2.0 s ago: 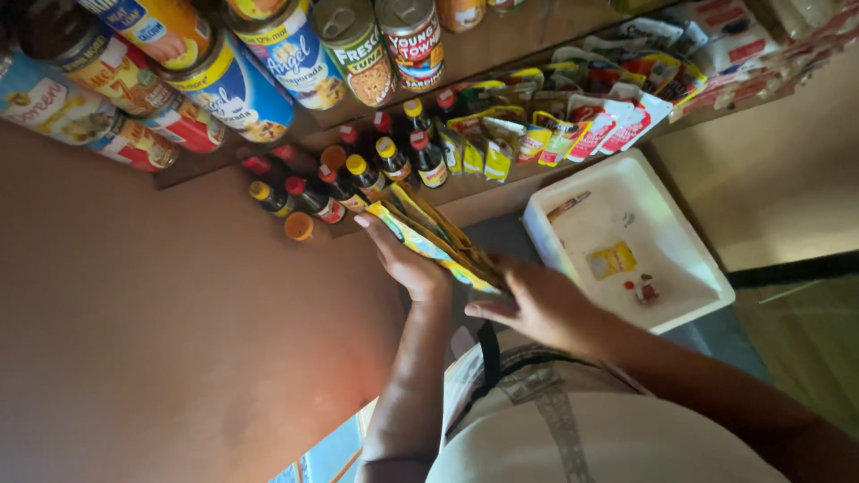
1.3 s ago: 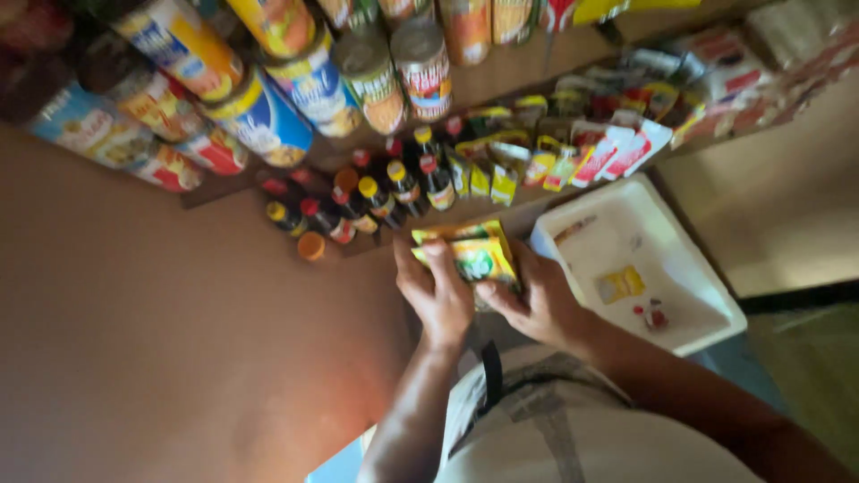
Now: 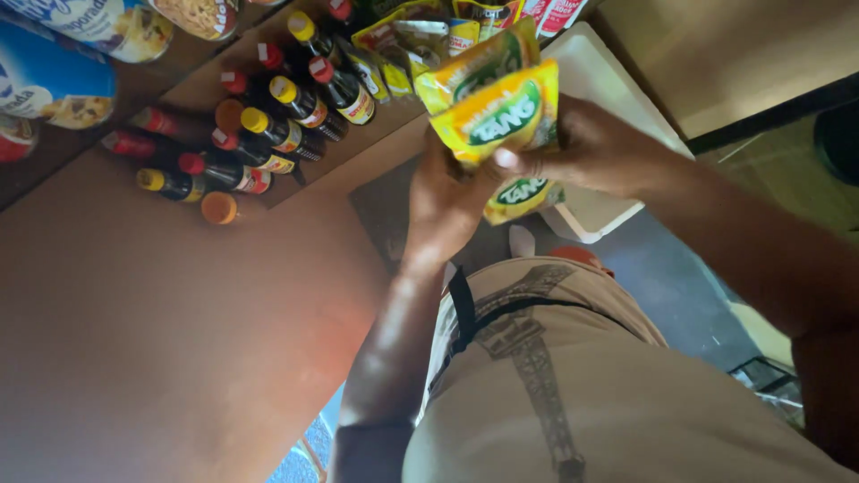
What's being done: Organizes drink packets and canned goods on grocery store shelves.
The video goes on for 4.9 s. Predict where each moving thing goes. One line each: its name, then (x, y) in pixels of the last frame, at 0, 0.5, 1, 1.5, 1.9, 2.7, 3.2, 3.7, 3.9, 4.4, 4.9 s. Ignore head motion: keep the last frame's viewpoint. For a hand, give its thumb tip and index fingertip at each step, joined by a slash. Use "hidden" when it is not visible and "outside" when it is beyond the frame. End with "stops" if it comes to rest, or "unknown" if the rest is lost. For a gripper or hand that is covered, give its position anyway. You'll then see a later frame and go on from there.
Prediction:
strip of yellow Tang drink packets: (503, 131) (446, 180) (442, 170) (468, 182) (441, 173) (443, 157) (433, 167) (438, 168) (441, 156) (455, 154) (485, 132)
left hand: (507, 156)/(476, 113) (436, 167)/(438, 146) (451, 180)/(443, 160) (484, 201)/(454, 137) (409, 141)/(407, 124) (473, 180)/(384, 128) (405, 166)/(376, 153) (411, 163)/(389, 165) (426, 177)/(403, 155) (452, 169)/(430, 149) (497, 203)/(483, 164)
right hand: (505, 170)/(484, 137) (462, 252)/(460, 259) (465, 210)/(461, 208) (469, 227)/(458, 178) (461, 224)/(444, 153) (457, 127)/(444, 105) (431, 159)/(427, 107) (436, 185)/(423, 140) (444, 168)/(433, 123) (447, 162)/(439, 127) (479, 126)/(469, 96)

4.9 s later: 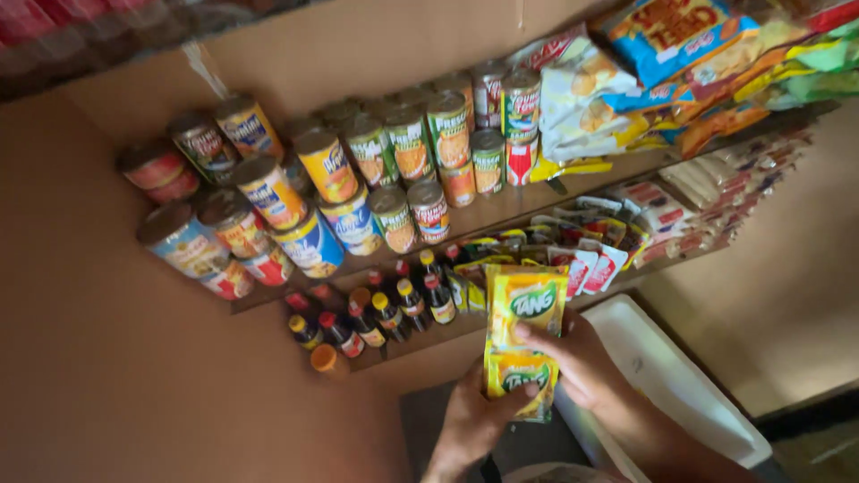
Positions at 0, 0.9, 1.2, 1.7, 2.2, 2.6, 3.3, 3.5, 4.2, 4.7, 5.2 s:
strip of yellow Tang drink packets: (525, 338) (517, 359) (516, 355) (503, 364) (505, 363) (483, 363) (464, 337) (469, 332) (493, 331) (495, 342) (524, 372)
left hand: (532, 389)/(523, 360) (510, 383)/(508, 384) (525, 397)/(504, 409) (515, 382)/(498, 372) (465, 364)/(491, 357) (432, 347)/(451, 336) (423, 337)/(440, 322) (438, 339)/(454, 327) (486, 355)/(486, 339) (475, 339)/(460, 317) (499, 387)/(499, 340)
right hand: (521, 333)/(516, 315) (510, 361)/(504, 342) (537, 331)/(511, 333) (511, 336)/(503, 331) (523, 349)/(519, 324) (556, 384)/(554, 377) (528, 362)/(549, 358) (524, 372)/(541, 370) (533, 382)/(531, 335) (522, 382)/(519, 353) (530, 380)/(528, 353)

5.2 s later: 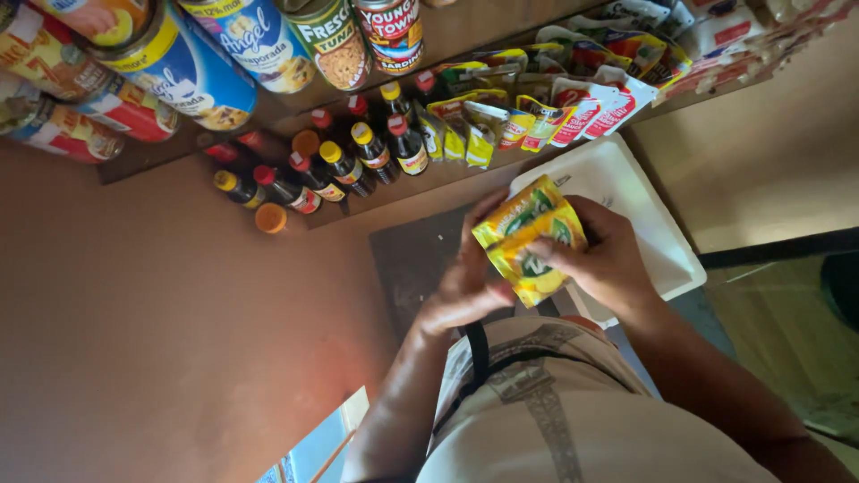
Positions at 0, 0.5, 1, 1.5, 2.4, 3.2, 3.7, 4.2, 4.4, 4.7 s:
strip of yellow Tang drink packets: (532, 239) (527, 221) (521, 216) (480, 197) hidden hidden hidden hidden hidden hidden
left hand: (501, 260)/(505, 194) (561, 265)/(526, 203) (551, 247)/(487, 191) (496, 229)/(431, 181) unknown
right hand: (535, 249)/(536, 213) (551, 202)/(535, 167) (554, 222)/(557, 176) (515, 196)/(505, 154) unknown

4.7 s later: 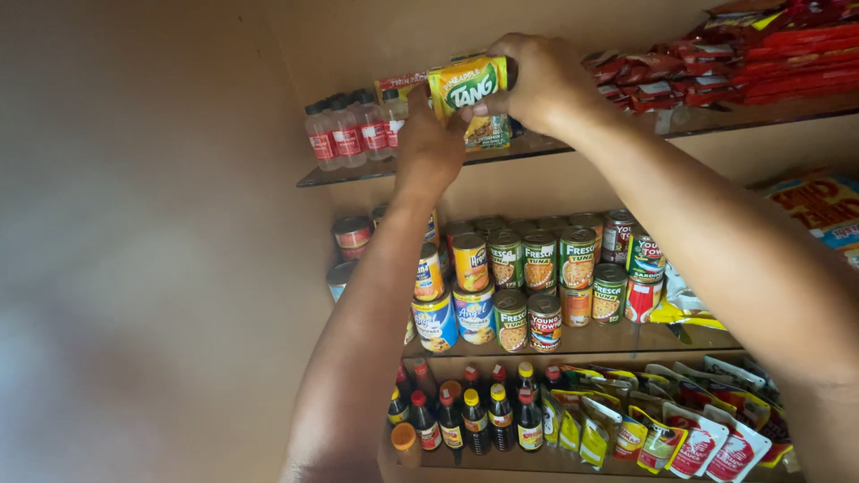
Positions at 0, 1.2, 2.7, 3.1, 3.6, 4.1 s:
strip of yellow Tang drink packets: (471, 102) (476, 110) (482, 123) (487, 126) (485, 102) (479, 98)
left hand: (468, 109)/(427, 84) (477, 149)/(453, 110) (468, 121)/(450, 89) (467, 94)/(459, 78) (461, 56)/(456, 56) (467, 102)/(457, 83)
right hand: (478, 116)/(491, 60) (488, 117)/(499, 82) (502, 202)/(510, 152) (497, 201)/(504, 147) (494, 127)/(501, 49) (502, 133)/(505, 98)

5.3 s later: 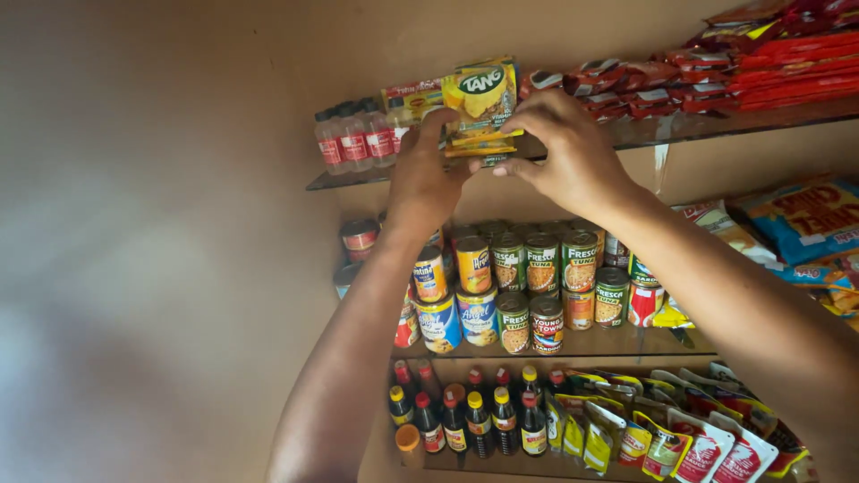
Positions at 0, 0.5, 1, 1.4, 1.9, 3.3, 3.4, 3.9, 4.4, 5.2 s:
strip of yellow Tang drink packets: (481, 110) (480, 111) (481, 113) (483, 109) (478, 109) (494, 128) (494, 128) hidden hidden hidden
left hand: (477, 165)/(455, 115) (469, 159)/(457, 124) (468, 166)/(458, 149) (471, 157)/(454, 118) (473, 151)/(447, 120) (464, 144)/(459, 140) (466, 168)/(462, 166) outside outside outside
right hand: (501, 172)/(509, 131) (503, 160)/(506, 140) (506, 165)/(508, 149) (508, 151)/(518, 129) (508, 145)/(509, 127) (576, 149)/(574, 132) (596, 176)/(597, 160) outside outside outside

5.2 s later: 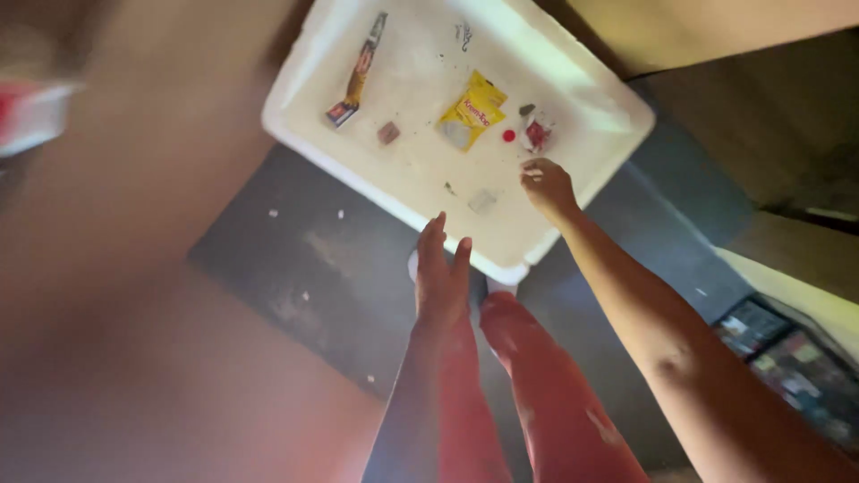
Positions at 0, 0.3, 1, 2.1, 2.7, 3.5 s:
yellow Krem-Top creamer sachets: (471, 111) (471, 111) (506, 166) (480, 279) (365, 362) (370, 388)
left hand: (468, 240)/(442, 211) (482, 207)/(459, 180) (504, 240)/(469, 194) outside outside outside
right hand: (522, 177)/(522, 169) (509, 124)/(525, 93) (564, 164)/(563, 153) outside outside outside

